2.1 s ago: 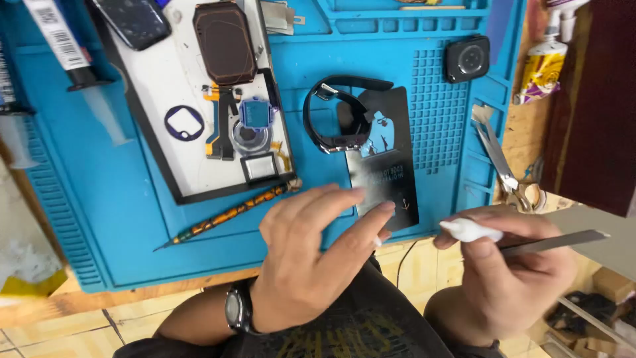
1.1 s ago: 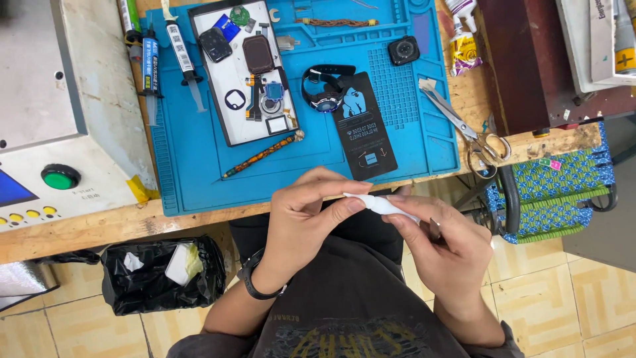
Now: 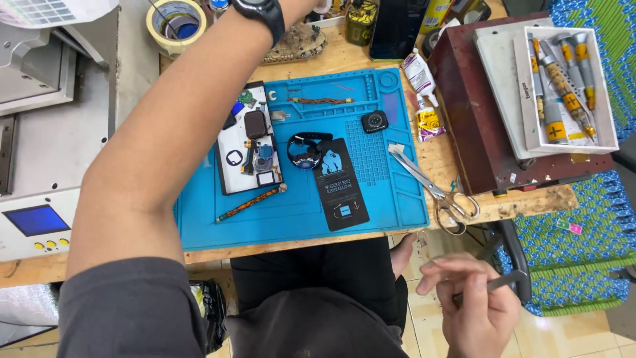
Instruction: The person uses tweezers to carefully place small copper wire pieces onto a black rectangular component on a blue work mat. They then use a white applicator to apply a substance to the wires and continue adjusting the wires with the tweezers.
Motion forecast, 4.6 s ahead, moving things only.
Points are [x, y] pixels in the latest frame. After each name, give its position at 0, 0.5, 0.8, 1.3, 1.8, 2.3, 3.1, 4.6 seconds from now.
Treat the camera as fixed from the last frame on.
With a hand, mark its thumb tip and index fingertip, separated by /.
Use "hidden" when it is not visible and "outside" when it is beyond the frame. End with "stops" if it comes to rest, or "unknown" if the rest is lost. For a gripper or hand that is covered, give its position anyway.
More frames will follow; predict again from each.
metal tweezers: [487, 286] [459, 275] [447, 270] [460, 263] [386, 227] [375, 223] [371, 160] [381, 187]
right hand: [474, 266]/[439, 264] [444, 265]/[414, 265] [432, 259]/[404, 261] [478, 265]/[428, 254] [363, 222]/[365, 215] [353, 220]/[359, 215] [353, 159]/[357, 157] [371, 197]/[367, 192]

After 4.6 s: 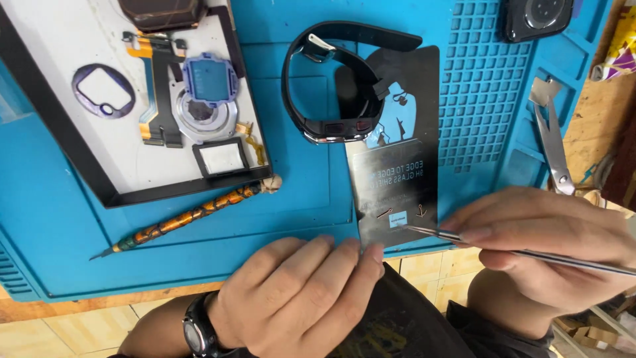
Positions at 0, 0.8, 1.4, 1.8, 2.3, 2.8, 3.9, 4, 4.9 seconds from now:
metal tweezers: [522, 252] [508, 248] [507, 246] stops
left hand: [378, 261]/[380, 256] [391, 256]/[405, 239] [417, 249]/[425, 241] [385, 253]/[393, 238] [395, 259]/[390, 230] [395, 259]/[389, 229] [386, 246]/[384, 222] stops
right hand: [486, 264]/[469, 235] [479, 266]/[449, 229] [482, 259]/[450, 225] [486, 268]/[446, 227] [485, 266]/[440, 227] stops

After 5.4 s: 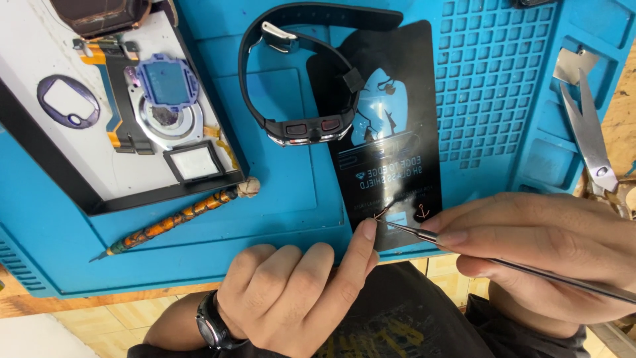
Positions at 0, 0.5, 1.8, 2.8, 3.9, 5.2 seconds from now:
metal tweezers: [512, 264] [512, 264] [515, 282] [517, 261] [520, 265] [529, 269]
small bent copper wire piece: [381, 214] [381, 214] [384, 220] [384, 219] [389, 218] [392, 223]
right hand: [480, 283]/[439, 236] [476, 282]/[436, 238] [481, 280]/[460, 253] [472, 268]/[452, 233] [471, 267]/[454, 239] [466, 264]/[458, 238]

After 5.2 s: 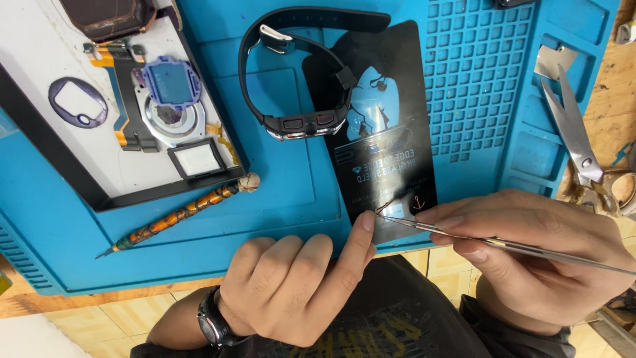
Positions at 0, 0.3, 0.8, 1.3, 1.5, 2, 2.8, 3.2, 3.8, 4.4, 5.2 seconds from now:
metal tweezers: [510, 246] [508, 246] [508, 237] [511, 213] stops
right hand: [452, 244]/[445, 220] [453, 244]/[445, 222] [470, 244]/[449, 222] [469, 224]/[439, 201] [466, 224]/[438, 199] [466, 226]/[435, 204] [464, 227]/[437, 202] [464, 225]/[435, 202] [463, 225]/[436, 201] [467, 225]/[436, 198] [469, 226]/[440, 201]

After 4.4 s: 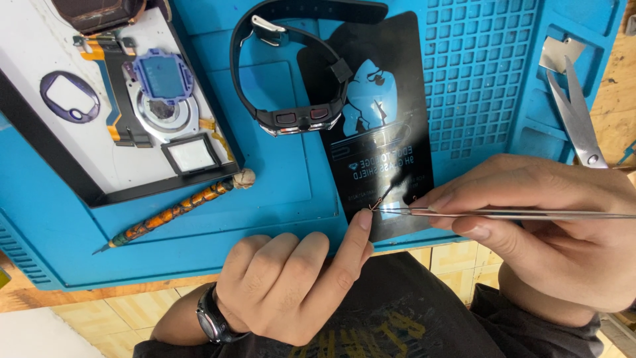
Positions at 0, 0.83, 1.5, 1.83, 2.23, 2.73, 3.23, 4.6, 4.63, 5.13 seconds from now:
metal tweezers: [512, 214] [513, 215] [516, 215] [525, 213] [576, 306] [453, 317] [432, 314] [448, 324] [449, 326] [472, 335]
small bent copper wire piece: [376, 205] [376, 205] [377, 205] [376, 205] [372, 215] [370, 216] [366, 218] [363, 224] [362, 225] hidden
left hand: [369, 244]/[370, 220] [371, 242]/[370, 221] [371, 244]/[373, 224] [370, 248]/[368, 224] [364, 257]/[365, 236] [362, 258]/[362, 234] [361, 259]/[359, 235] [348, 276]/[348, 244] [339, 280]/[342, 245] [340, 265]/[367, 226]
right hand: [467, 227]/[436, 198] [470, 228]/[439, 201] [474, 230]/[441, 201] [479, 226]/[450, 198] [558, 312]/[535, 269] [409, 305]/[417, 264] [389, 300]/[403, 269] [395, 294]/[406, 267] [396, 295]/[407, 269] [404, 300]/[410, 274]

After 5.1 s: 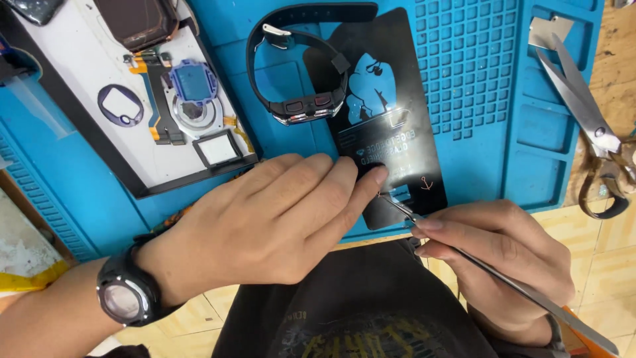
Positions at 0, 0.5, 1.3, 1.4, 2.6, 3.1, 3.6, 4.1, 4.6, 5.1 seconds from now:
metal tweezers: [492, 271] [484, 264] [477, 252] [477, 251] [477, 244] [476, 243] [477, 242] [487, 247] [477, 241] [481, 243]
left hand: [357, 203]/[380, 167] [360, 195]/[379, 160] [352, 200]/[371, 162] [351, 200]/[370, 161] [354, 200]/[368, 162] [354, 198]/[366, 161] [353, 198]/[368, 161] [349, 200]/[374, 161] [345, 197]/[372, 161] [344, 197]/[374, 162]
right hand: [423, 246]/[427, 222] [425, 244]/[425, 220] [422, 243]/[420, 218] [421, 242]/[421, 217] [424, 238]/[419, 213] [425, 238]/[417, 211] [426, 238]/[420, 209] stops

